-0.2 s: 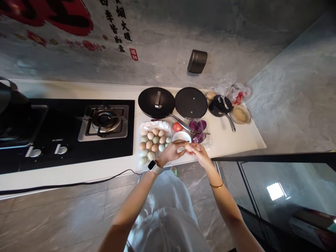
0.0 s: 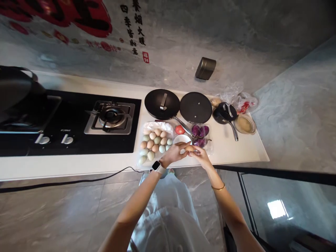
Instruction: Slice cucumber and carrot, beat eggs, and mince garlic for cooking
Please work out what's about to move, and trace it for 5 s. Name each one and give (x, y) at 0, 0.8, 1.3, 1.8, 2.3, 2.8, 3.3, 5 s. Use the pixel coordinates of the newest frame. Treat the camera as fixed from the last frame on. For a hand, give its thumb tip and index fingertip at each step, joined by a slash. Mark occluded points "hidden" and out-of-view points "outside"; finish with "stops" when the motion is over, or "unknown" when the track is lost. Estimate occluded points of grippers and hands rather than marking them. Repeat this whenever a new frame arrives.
brown egg: (189, 148) (189, 142) (191, 137) (189, 137) (189, 146) (182, 149) (187, 145) (184, 138)
white paper towel: (159, 127) (159, 127) (159, 127) (159, 127) (159, 127) (159, 127) (159, 127) (169, 133)
left hand: (187, 151)/(193, 146) (185, 145)/(191, 139) (185, 140)/(190, 135) (186, 140)/(188, 132) (185, 155)/(183, 145) (167, 168)/(171, 163) (160, 166)/(164, 161) (172, 137)/(168, 135)
right hand: (188, 153)/(188, 146) (191, 146)/(188, 138) (193, 141)/(189, 132) (190, 140)/(189, 131) (187, 149)/(188, 142) (184, 152)/(179, 147) (185, 148)/(185, 141) (181, 143)/(184, 135)

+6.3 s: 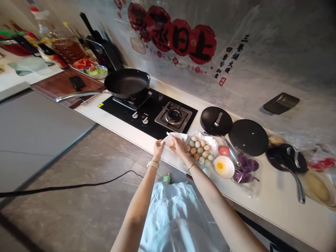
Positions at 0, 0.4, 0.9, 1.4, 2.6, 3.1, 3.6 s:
pale green egg: hidden hidden hidden (205, 169) (236, 184) (224, 198) (242, 197)
left hand: (165, 142)/(163, 141) (158, 141)/(158, 142) (164, 146)/(160, 140) (186, 160)/(186, 154) (214, 167)/(212, 157) (210, 168)/(210, 157) (231, 178)/(238, 173)
right hand: (173, 146)/(172, 137) (177, 144)/(176, 137) (204, 159)/(204, 155) (203, 172)/(205, 166) (232, 187)/(239, 184) (220, 197)/(225, 196) (240, 199)/(241, 193)

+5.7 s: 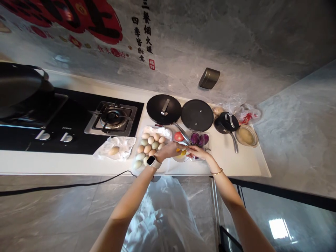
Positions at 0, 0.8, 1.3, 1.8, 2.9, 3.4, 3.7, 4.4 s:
pale green egg: (187, 149) (190, 144) (187, 151) (124, 150) (120, 149) stops
pale green egg: (165, 154) (165, 154) (165, 154) (165, 154) (165, 154) (165, 154) (165, 155) (168, 163)
left hand: (180, 151)/(190, 149) (176, 145)/(179, 138) (146, 155)/(149, 148) (100, 159)/(95, 153) (96, 154)/(98, 152) (116, 157)/(108, 147) (128, 157)/(125, 148) (134, 157)/(134, 149)

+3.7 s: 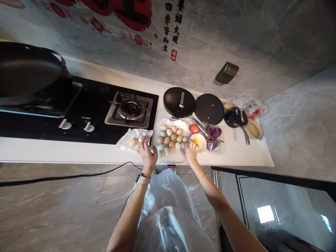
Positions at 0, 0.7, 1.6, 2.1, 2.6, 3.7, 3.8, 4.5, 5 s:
pale green egg: (184, 146) (194, 151) (210, 160) (206, 169) (208, 165) (208, 145) (207, 144) (207, 141) (210, 138)
left hand: (154, 147)/(151, 137) (161, 146)/(161, 138) (173, 150)/(176, 144) (179, 152)/(183, 147) (195, 154)/(199, 150) (206, 147)/(210, 145) (204, 146)/(209, 143) (203, 144)/(207, 141) (204, 139)/(208, 137)
right hand: (183, 148)/(185, 143) (198, 151)/(188, 149) (208, 162)/(213, 158) (205, 169)/(210, 166) (211, 166)/(210, 161) (207, 150)/(205, 142) (206, 148)/(204, 141) (206, 146)/(203, 137) (210, 142)/(206, 133)

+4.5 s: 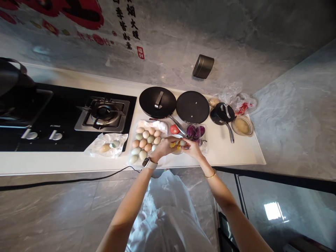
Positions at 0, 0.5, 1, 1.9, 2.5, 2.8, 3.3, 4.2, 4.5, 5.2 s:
pale green egg: (182, 143) (183, 139) (188, 131) (123, 133) (109, 141) (110, 142) hidden hidden hidden hidden
white paper towel: (107, 145) (107, 145) (107, 145) (107, 145) (111, 146) (113, 146) (112, 144) outside hidden hidden
left hand: (177, 146)/(181, 142) (176, 141)/(181, 139) (178, 136)/(185, 128) (123, 140)/(119, 129) (97, 153)/(92, 146) (96, 145)/(100, 145) (117, 151)/(105, 142) outside unknown
right hand: (182, 148)/(180, 138) (184, 143)/(180, 134) (188, 138)/(186, 127) (125, 139)/(125, 127) (118, 139)/(115, 134) (122, 141)/(118, 139) (111, 143)/(107, 140) outside unknown

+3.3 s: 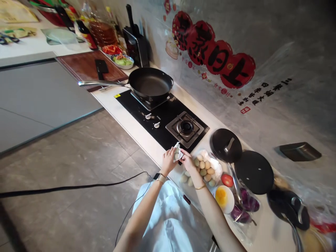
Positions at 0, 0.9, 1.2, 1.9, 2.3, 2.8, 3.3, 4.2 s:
white paper towel: (177, 153) (39, 153) outside outside outside outside hidden hidden
left hand: (177, 161)/(176, 148) (30, 167)/(20, 157) outside unknown
right hand: (181, 155)/(179, 149) (35, 149)/(30, 151) outside outside unknown

